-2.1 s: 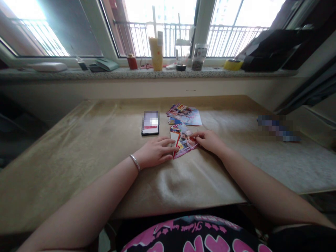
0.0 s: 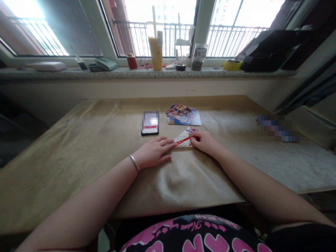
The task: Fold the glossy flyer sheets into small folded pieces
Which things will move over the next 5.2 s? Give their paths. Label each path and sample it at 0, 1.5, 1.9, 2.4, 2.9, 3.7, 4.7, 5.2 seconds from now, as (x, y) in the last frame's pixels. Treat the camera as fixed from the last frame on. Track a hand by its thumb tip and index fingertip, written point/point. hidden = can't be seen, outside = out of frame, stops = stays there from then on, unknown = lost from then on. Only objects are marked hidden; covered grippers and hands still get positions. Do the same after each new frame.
folded glossy flyer sheet: (186, 139) (187, 141) (181, 143) (181, 143) (180, 144) (179, 142) (178, 142) (177, 143)
left hand: (172, 157)/(177, 144) (172, 159)/(179, 146) (172, 159)/(179, 146) (172, 156)/(177, 149) (171, 153)/(176, 149) (169, 152)/(174, 148) (170, 153)/(174, 149) (168, 151)/(171, 150)
right hand: (191, 139)/(191, 143) (192, 138)/(193, 136) (180, 143)/(183, 144) (181, 144)/(184, 145) (181, 143)/(183, 145) (181, 144)/(183, 144) (180, 148)/(177, 150) (180, 148)/(177, 150)

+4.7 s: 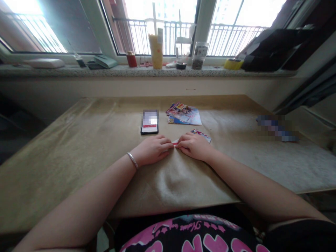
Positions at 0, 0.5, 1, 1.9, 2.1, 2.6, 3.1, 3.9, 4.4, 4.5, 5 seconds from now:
folded glossy flyer sheet: (177, 141) (176, 142) (176, 143) (183, 135) (182, 135) (179, 138) (179, 136) (180, 137) stops
left hand: (169, 152)/(173, 148) (167, 151)/(171, 149) (162, 149)/(169, 147) (162, 148)/(167, 147) (164, 149)/(170, 148) (163, 149)/(170, 148) (170, 153)/(174, 147) (167, 149)/(171, 149) (164, 149)/(168, 150) stops
right hand: (180, 148)/(177, 149) (179, 147)/(177, 149) (179, 148)/(178, 149) (177, 148)/(173, 149) (176, 148)/(173, 148) (180, 147)/(179, 149) (181, 146)/(178, 147) (185, 146)/(180, 147) (189, 144)/(186, 147) (190, 144)/(187, 147) (193, 143)/(188, 146)

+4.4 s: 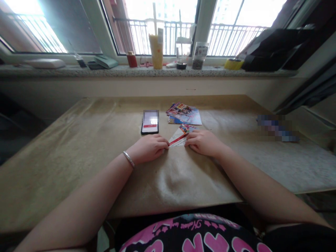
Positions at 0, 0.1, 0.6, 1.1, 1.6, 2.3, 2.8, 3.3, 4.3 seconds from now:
folded glossy flyer sheet: (181, 137) (182, 136) (182, 136) (183, 136) (183, 136) (183, 136) (180, 138) (178, 142) (178, 143)
left hand: (164, 148)/(169, 150) (163, 149)/(168, 150) (161, 149)/(167, 151) (159, 148)/(166, 151) (157, 148)/(164, 152) (158, 148)/(163, 153) (163, 151)/(167, 156) (168, 153)/(177, 145) (169, 154)/(175, 152)
right hand: (189, 144)/(186, 147) (191, 144)/(187, 147) (193, 143)/(188, 146) (196, 141)/(194, 146) (200, 141)/(198, 146) (202, 140)/(200, 145) (187, 142)/(186, 137) (185, 143)/(181, 133) (193, 131)/(188, 137)

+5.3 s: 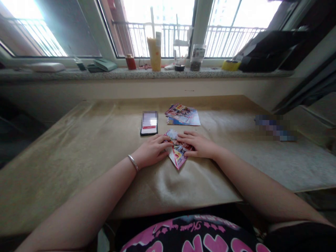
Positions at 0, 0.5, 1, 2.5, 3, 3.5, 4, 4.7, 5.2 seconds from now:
folded glossy flyer sheet: (177, 148) (177, 148) (175, 147) (173, 145) (172, 139) (171, 139) (172, 139) (171, 141) (170, 144)
left hand: (169, 153)/(174, 146) (168, 152)/(172, 137) (165, 149)/(172, 146) (158, 150)/(156, 150) (155, 147)/(152, 150) (154, 144)/(149, 147) (155, 145)/(150, 147) (153, 145)/(159, 147) (156, 146)/(165, 146)
right hand: (184, 155)/(177, 141) (184, 154)/(175, 141) (183, 153)/(177, 140) (189, 147)/(184, 147) (190, 145)/(188, 148) (186, 142)/(189, 145) (186, 145)/(187, 142) (189, 146)/(187, 147) (187, 150)/(184, 149)

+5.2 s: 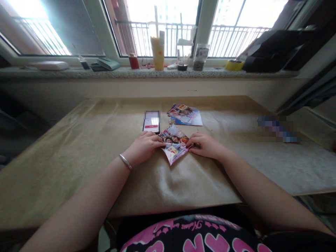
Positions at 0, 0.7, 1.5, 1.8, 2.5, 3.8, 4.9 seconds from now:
left hand: (159, 145)/(168, 145) (165, 154)/(173, 151) (171, 154)/(168, 155) (169, 144)/(163, 151) (168, 145)/(161, 149) (162, 147)/(166, 147) (168, 148)/(167, 148)
right hand: (190, 150)/(187, 149) (185, 152)/(182, 154) (183, 150)/(181, 152) (182, 150)/(181, 151) (183, 149)/(179, 149) (182, 147)/(178, 146) (181, 146)/(178, 147)

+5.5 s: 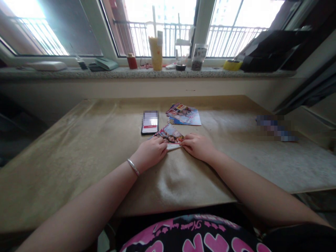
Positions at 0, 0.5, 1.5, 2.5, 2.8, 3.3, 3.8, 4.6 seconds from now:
left hand: (168, 149)/(166, 149) (169, 151)/(172, 146) (171, 157)/(177, 146) (170, 158)/(176, 149) (171, 157)/(176, 149) (171, 155)/(175, 149) stops
right hand: (182, 146)/(180, 147) (184, 146)/(182, 147) (182, 148)/(177, 148) (187, 146)/(184, 149) (191, 145)/(188, 148) (194, 144)/(191, 147) (197, 144)/(194, 147) (183, 149)/(180, 150)

